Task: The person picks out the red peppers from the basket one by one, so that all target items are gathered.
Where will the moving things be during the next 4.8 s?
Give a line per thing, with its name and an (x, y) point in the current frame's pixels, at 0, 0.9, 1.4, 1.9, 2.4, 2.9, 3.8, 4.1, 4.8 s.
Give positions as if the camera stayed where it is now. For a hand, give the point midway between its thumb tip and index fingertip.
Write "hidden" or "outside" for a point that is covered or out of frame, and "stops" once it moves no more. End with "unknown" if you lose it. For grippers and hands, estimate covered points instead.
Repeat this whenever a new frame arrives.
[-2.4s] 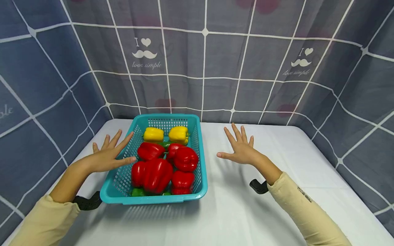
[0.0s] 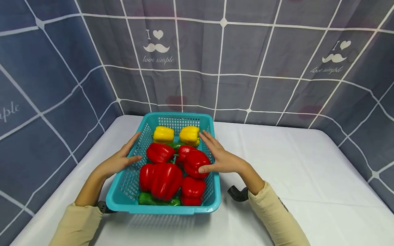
red bell pepper: (196, 164) (196, 164) (196, 164) (197, 164) (199, 158) (201, 152) (209, 142) (214, 139) (221, 135)
right hand: (197, 151) (194, 160) stops

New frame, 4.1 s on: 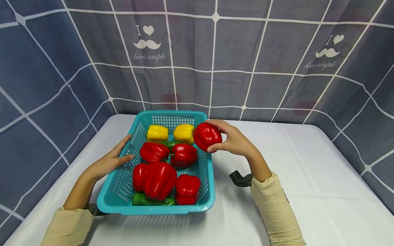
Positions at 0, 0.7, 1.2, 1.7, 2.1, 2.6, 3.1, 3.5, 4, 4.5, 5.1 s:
red bell pepper: (207, 137) (215, 133) (220, 131) (226, 130) (227, 131) (231, 132) (231, 136) (231, 138) (230, 139) (229, 139) (227, 141)
right hand: (205, 136) (213, 132) (218, 130) (223, 128) (224, 129) (228, 130) (228, 134) (227, 136) (225, 137) stops

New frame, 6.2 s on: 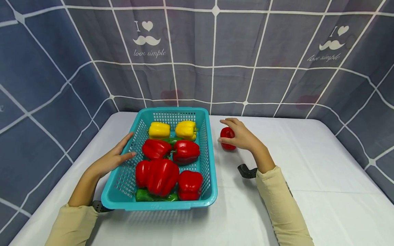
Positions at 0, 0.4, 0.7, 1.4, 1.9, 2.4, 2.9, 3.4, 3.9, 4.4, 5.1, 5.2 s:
red bell pepper: (163, 177) (163, 177) (163, 177) (163, 177) (163, 177) (162, 174) (162, 172) (163, 172) (177, 160) (212, 142) (235, 137) (239, 135)
right hand: (219, 131) (201, 135) (185, 149) (155, 174) (151, 178) (154, 178) (155, 177) (157, 176) (175, 165) (211, 146) (236, 139) (240, 137)

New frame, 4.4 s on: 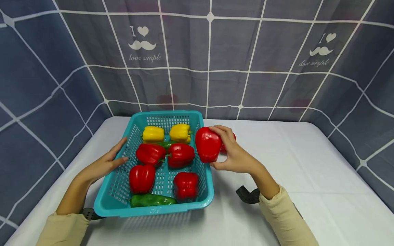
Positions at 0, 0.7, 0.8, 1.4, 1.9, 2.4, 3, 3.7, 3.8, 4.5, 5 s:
red bell pepper: (208, 145) (231, 139) (235, 137) (248, 132) (256, 132) (257, 135) (255, 140) stops
right hand: (208, 148) (233, 141) (236, 140) (248, 135) (257, 134) (258, 137) (257, 142) (257, 145) (257, 145) (259, 144) (247, 136)

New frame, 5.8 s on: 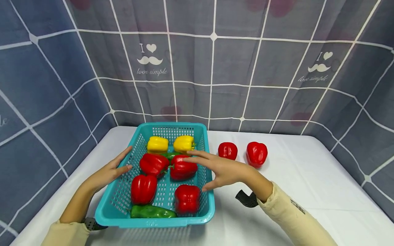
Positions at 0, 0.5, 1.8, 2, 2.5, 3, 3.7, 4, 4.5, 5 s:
red bell pepper: (187, 199) (187, 199) (186, 196) (185, 192) (184, 186) (185, 181) (202, 165) (209, 163) (221, 160) (231, 158)
right hand: (192, 176) (184, 190) (182, 196) (181, 192) (180, 186) (183, 181) (201, 165) (208, 163) (220, 161) (230, 161)

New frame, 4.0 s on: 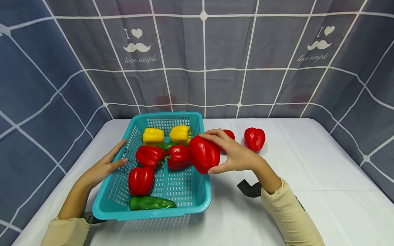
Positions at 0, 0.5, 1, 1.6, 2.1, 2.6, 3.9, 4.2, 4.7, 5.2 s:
red bell pepper: (204, 154) (217, 151) (228, 148) (240, 144) (257, 143) (278, 137) (285, 143) stops
right hand: (203, 155) (215, 153) (226, 152) (238, 147) (257, 148) (278, 140) (285, 142) stops

